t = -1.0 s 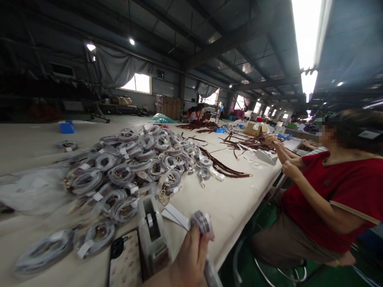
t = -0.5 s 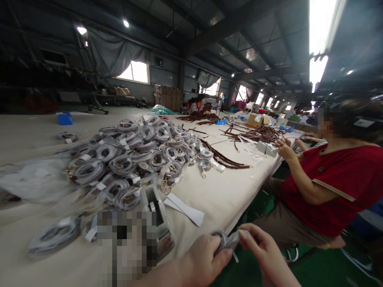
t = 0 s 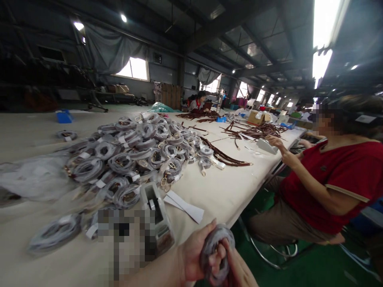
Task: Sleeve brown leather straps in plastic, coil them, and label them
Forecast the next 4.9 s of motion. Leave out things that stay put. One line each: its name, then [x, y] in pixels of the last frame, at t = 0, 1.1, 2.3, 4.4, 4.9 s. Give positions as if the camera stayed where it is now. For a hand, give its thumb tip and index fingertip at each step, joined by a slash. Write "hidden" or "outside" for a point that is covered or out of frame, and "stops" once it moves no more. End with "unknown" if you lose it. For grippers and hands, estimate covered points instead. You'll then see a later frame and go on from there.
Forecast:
coiled brown strap in plastic sleeve: [217, 254] [217, 237] [243, 251] hidden hidden
left hand: [212, 219]/[223, 250] [210, 213]/[211, 218] outside/[247, 246] [199, 209]/[200, 197] [173, 190]/[175, 180]
right hand: [221, 275]/[219, 248] [222, 239]/[217, 237] [243, 253]/[244, 250] unknown

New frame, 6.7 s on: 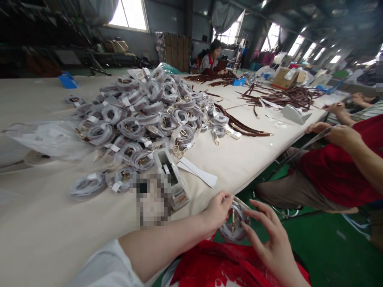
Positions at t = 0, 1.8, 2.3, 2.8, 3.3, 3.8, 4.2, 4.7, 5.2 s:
coiled brown strap in plastic sleeve: [234, 221] hidden hidden hidden [225, 209] [224, 204] [230, 215] [231, 226] [243, 239]
white paper label strip: hidden hidden [188, 166] [193, 162] [240, 186] [238, 203] [239, 213] [247, 212] [250, 220]
left hand: [234, 197]/[234, 201] [234, 233]/[229, 230] [240, 232]/[241, 232] unknown
right hand: [245, 223]/[243, 211] [215, 196]/[206, 191] [195, 175]/[194, 172] [203, 168]/[202, 171] [246, 185]/[243, 184] [250, 216]/[257, 231] [243, 217]/[249, 230] [247, 214]/[248, 218] unknown

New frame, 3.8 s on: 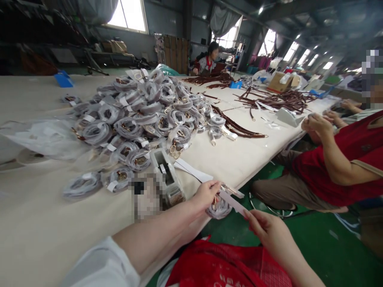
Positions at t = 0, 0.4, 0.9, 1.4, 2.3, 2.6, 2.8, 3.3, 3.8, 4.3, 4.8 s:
coiled brown strap in plastic sleeve: [220, 204] [225, 214] [225, 225] [236, 237] [231, 225] [235, 219] [237, 224] [232, 235] [241, 240] stops
white paper label strip: [233, 203] [233, 212] [240, 211] [244, 218] [239, 207] [239, 211] [239, 213] [243, 222] [244, 230] stops
left hand: [221, 183]/[224, 185] [230, 198]/[233, 196] [238, 202]/[237, 212] [246, 224]/[237, 232] [235, 213]/[235, 213] [236, 218]/[233, 201] [237, 224]/[236, 204] [247, 244]/[229, 238] [245, 249]/[235, 245] [242, 245]/[234, 240] [240, 245]/[234, 239]
right hand: [244, 215]/[251, 230] [238, 216]/[243, 229] [241, 213]/[242, 217] unknown

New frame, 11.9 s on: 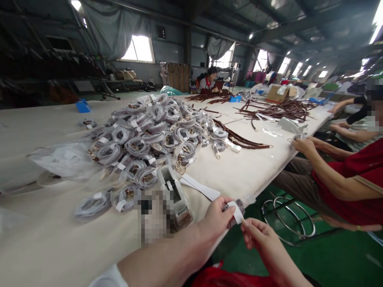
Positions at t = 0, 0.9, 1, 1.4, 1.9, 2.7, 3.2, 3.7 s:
coiled brown strap in plastic sleeve: [235, 212] [237, 208] [237, 210] [239, 225] [242, 232] [251, 241] [250, 239] [252, 242]
white paper label strip: [236, 212] [233, 206] [233, 206] [234, 206] [237, 214] [243, 236] stops
left hand: [237, 207]/[234, 203] [237, 216]/[235, 205] [238, 215]/[236, 206] [247, 215]/[238, 206] [241, 227]/[243, 216] [240, 226]/[247, 215] stops
right hand: [242, 220]/[243, 233] [237, 221]/[234, 228] [238, 221]/[235, 230] [253, 221]/[247, 212] [250, 223]/[240, 212] [280, 224]/[269, 220] [250, 221]/[246, 234] [257, 223]/[251, 230]

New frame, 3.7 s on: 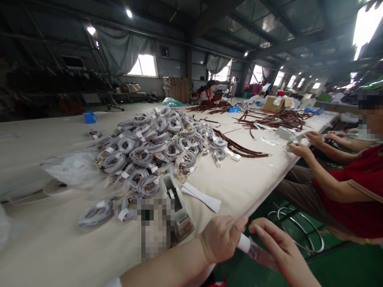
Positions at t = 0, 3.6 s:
left hand: [242, 233]/[248, 220] [256, 256]/[255, 237]
right hand: [256, 230]/[251, 238] [251, 174]/[247, 175]

